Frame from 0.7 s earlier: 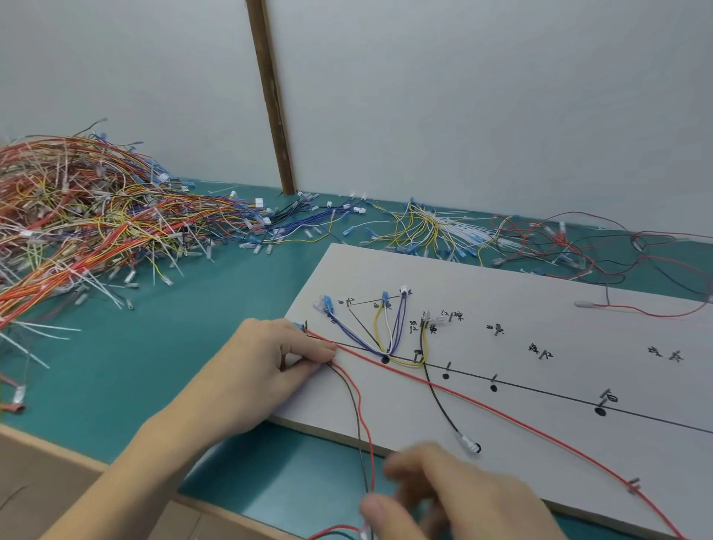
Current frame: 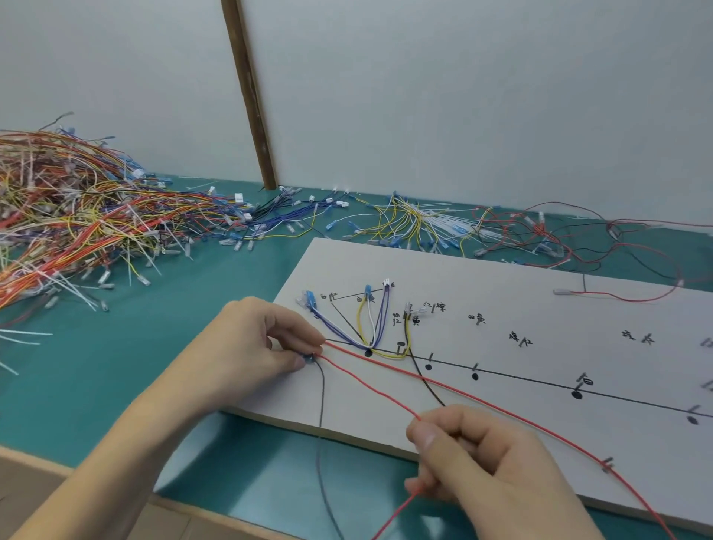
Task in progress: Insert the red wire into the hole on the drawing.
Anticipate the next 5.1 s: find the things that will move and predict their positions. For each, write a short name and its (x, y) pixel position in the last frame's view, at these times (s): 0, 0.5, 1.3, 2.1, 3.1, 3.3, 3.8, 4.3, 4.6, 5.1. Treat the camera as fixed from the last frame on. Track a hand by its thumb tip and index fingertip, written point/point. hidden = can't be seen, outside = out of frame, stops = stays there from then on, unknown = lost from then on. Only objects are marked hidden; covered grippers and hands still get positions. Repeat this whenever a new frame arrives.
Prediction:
red wire with blue connector and dark lead: (410, 414) (483, 414) (560, 378) (509, 256) (480, 256) (474, 263) (431, 284) (402, 298) (411, 320) (427, 344)
left hand: (299, 357)/(324, 346) (311, 359)/(326, 351) (414, 351)/(415, 342) (423, 355)/(427, 349) (421, 351)/(420, 350) (418, 349)/(419, 341) (420, 346)/(412, 347) (419, 347)/(405, 350) (420, 354)/(417, 354) (377, 322)/(387, 320)
right hand: (398, 430)/(396, 439) (510, 459)/(475, 411) (569, 386)/(549, 373) (488, 260)/(461, 270) (463, 261)/(458, 284) (441, 279)/(435, 283) (416, 265)/(407, 271) (388, 276)/(376, 274) (386, 291)/(372, 290) (398, 336)/(388, 311)

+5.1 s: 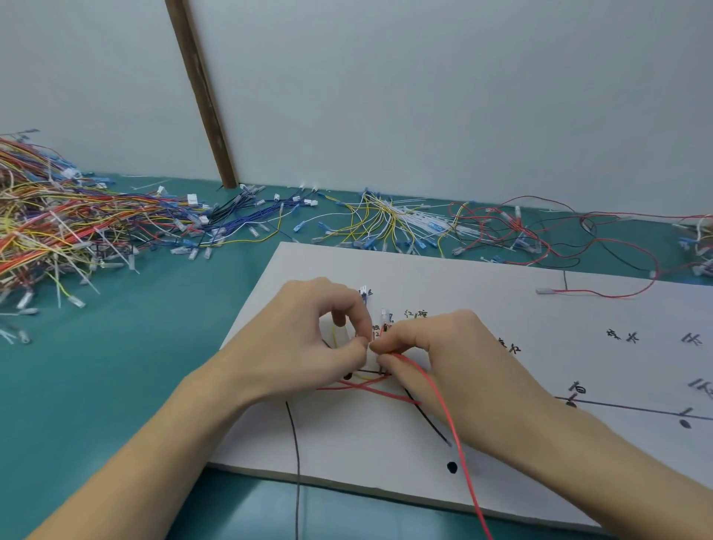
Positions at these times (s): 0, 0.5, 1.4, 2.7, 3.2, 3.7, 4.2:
red wire with blue connector and dark lead: (414, 365) (390, 397) (524, 445) (536, 445) (527, 445) hidden hidden
long red wire with blue connector: (390, 395) (390, 395) (390, 395) (390, 395) (544, 455) hidden hidden
left hand: (357, 343)/(368, 340) (380, 361)/(398, 365) (386, 375)/(400, 377) (391, 379)/(405, 382) (390, 380)/(405, 383) unknown
right hand: (382, 356)/(369, 329) (415, 464)/(404, 454) outside/(630, 470) (689, 516)/(669, 511) outside/(662, 504) unknown

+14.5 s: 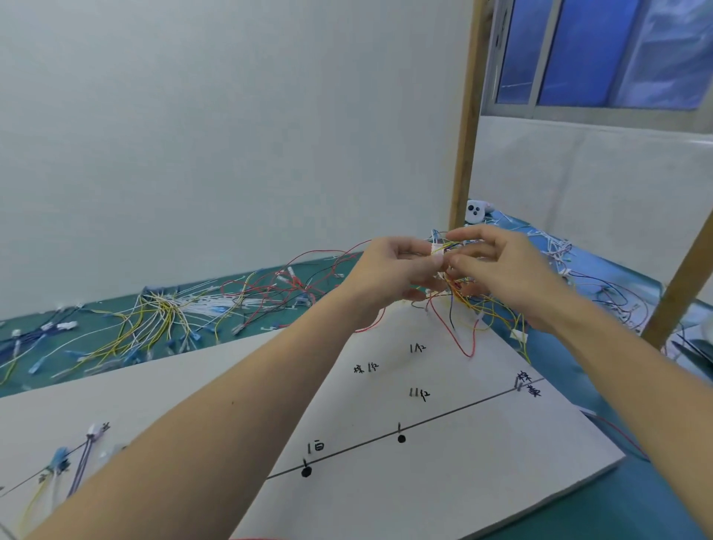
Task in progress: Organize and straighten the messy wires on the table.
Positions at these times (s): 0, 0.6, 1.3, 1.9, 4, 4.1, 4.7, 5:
tangled bundle of multicolored wires: (479, 295) (465, 298) (482, 282) (456, 246) hidden hidden (503, 240) (503, 240)
yellow, red and black harness with white connector: (440, 256) (432, 276) (432, 268) (412, 201) hidden (491, 184) (410, 273) (412, 241)
left hand: (440, 259)/(436, 261) (418, 256)/(411, 258) (421, 266)/(428, 264) (374, 194)/(383, 196) unknown
right hand: (449, 255)/(445, 238) (442, 267)/(437, 271) (423, 293)/(420, 286) (470, 250)/(456, 212) unknown

